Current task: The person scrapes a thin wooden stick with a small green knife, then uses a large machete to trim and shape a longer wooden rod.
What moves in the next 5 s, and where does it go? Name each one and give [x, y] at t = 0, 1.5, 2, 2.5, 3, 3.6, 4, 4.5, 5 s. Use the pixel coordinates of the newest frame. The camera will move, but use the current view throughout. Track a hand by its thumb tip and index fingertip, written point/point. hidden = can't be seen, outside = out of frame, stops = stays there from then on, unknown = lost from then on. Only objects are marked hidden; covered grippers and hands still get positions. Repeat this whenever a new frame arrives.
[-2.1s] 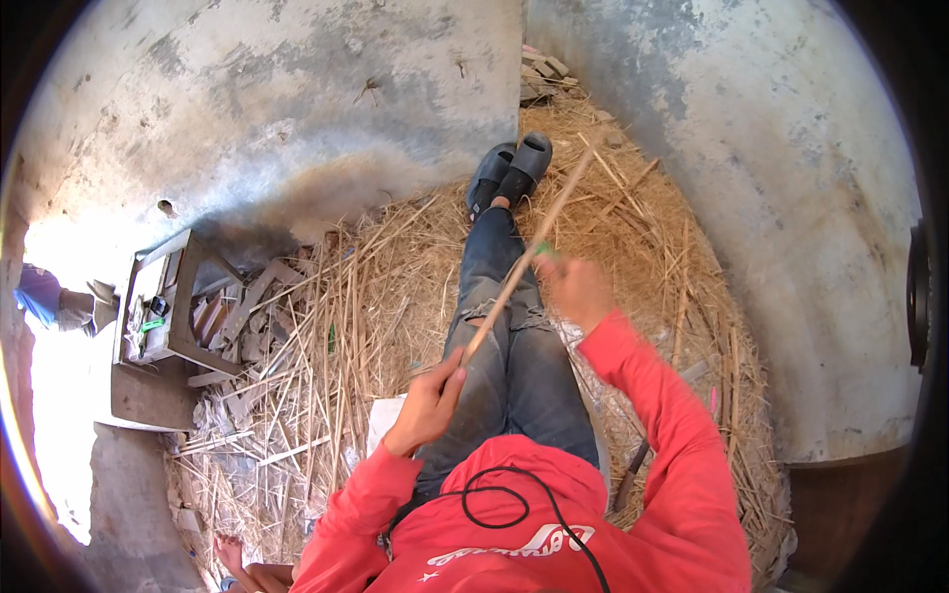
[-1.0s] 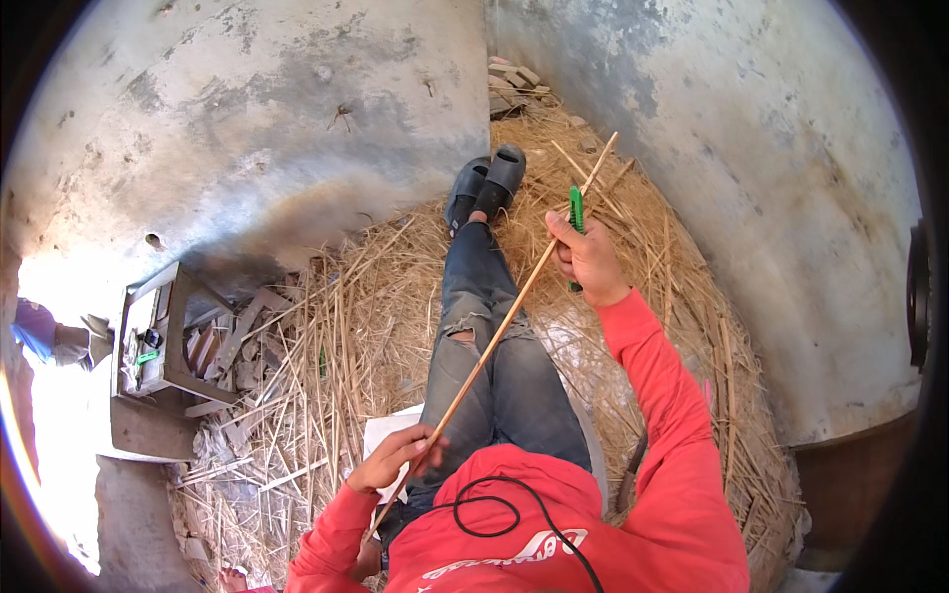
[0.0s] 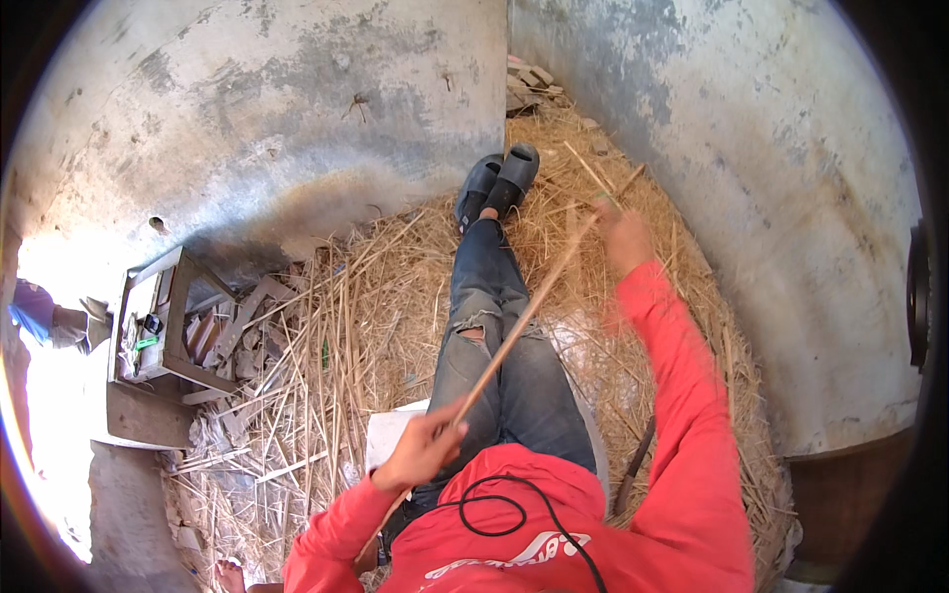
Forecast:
thin wooden stick: [483, 381] [479, 351] [464, 351] [468, 354] [471, 384] [468, 357] [456, 370] [459, 382] [456, 379]
small green knife: [608, 208] [507, 340] [502, 314] [492, 347] [610, 218] [527, 266] [497, 311] [512, 287] [494, 343]
left hand: [464, 429]/[470, 397] [478, 388]/[479, 348] [467, 392]/[468, 353] [460, 402]/[462, 366] [446, 453]/[454, 419] [458, 401]/[464, 366] [456, 392]/[460, 358] [455, 411]/[461, 377] [453, 411]/[458, 375]
right hand: [599, 202]/[605, 217] [501, 338]/[531, 340] [501, 312]/[531, 310] [490, 341]/[524, 341] [610, 198]/[600, 235] [506, 277]/[519, 285] [486, 327]/[514, 330] [501, 304]/[519, 304] [491, 338]/[519, 332]

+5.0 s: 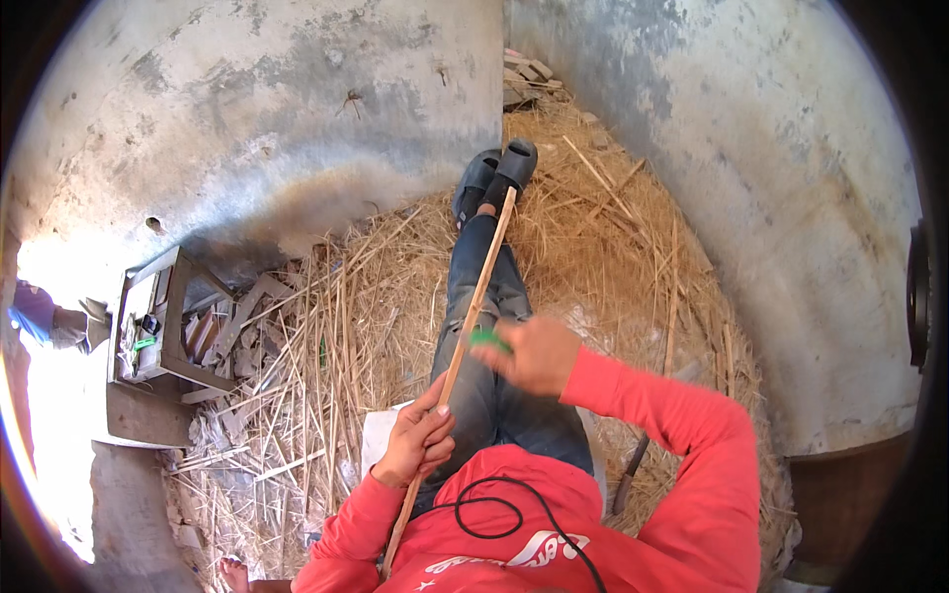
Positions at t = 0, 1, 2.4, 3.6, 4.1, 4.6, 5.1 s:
thin wooden stick: [451, 378] [449, 354] [471, 385] [445, 359] [456, 383] [409, 373] [443, 303]
small green knife: [489, 341] [550, 241] hidden [545, 246] [540, 244] [597, 201] [484, 300]
left hand: [447, 410]/[453, 374] [434, 406]/[442, 367] [454, 433]/[449, 404] [443, 388]/[454, 362] [456, 403]/[465, 379] [412, 404]/[419, 386] [463, 307]/[466, 317]
right hand: [486, 336]/[516, 330] [529, 241]/[536, 253] [603, 174]/[613, 200] [549, 256]/[554, 257] [525, 245]/[548, 260] [587, 201]/[600, 209] [477, 316]/[511, 300]

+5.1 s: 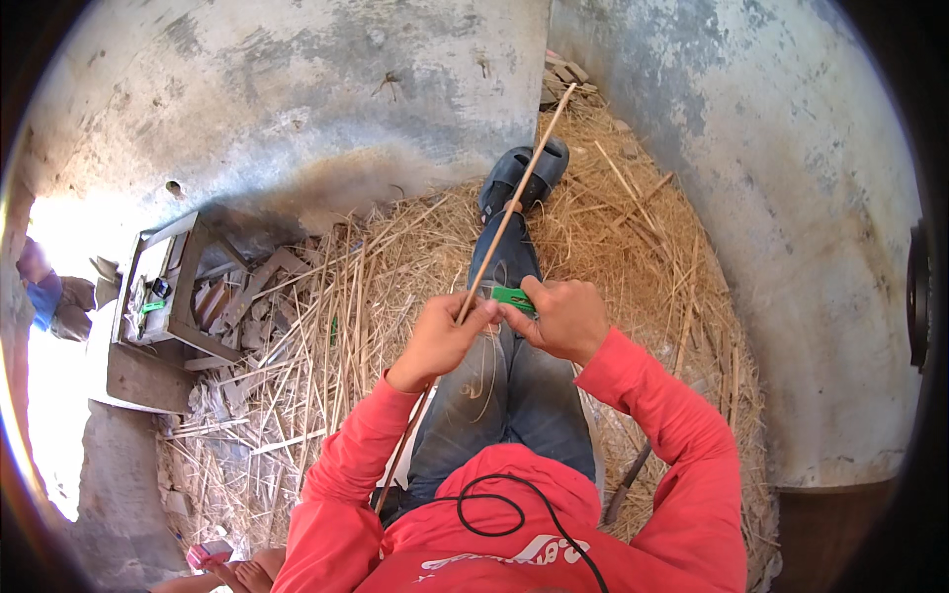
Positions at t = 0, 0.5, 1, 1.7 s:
thin wooden stick: [470, 296] [369, 288] [420, 296] [457, 318]
small green knife: [512, 298] [506, 336] [469, 292] [493, 296]
left hand: [490, 303]/[491, 314] [376, 296]/[362, 295] [421, 308]/[428, 297] [460, 342]/[455, 318]
right hand: [503, 313]/[537, 301] [497, 349]/[517, 347] [458, 302]/[471, 314] [496, 292]/[512, 289]

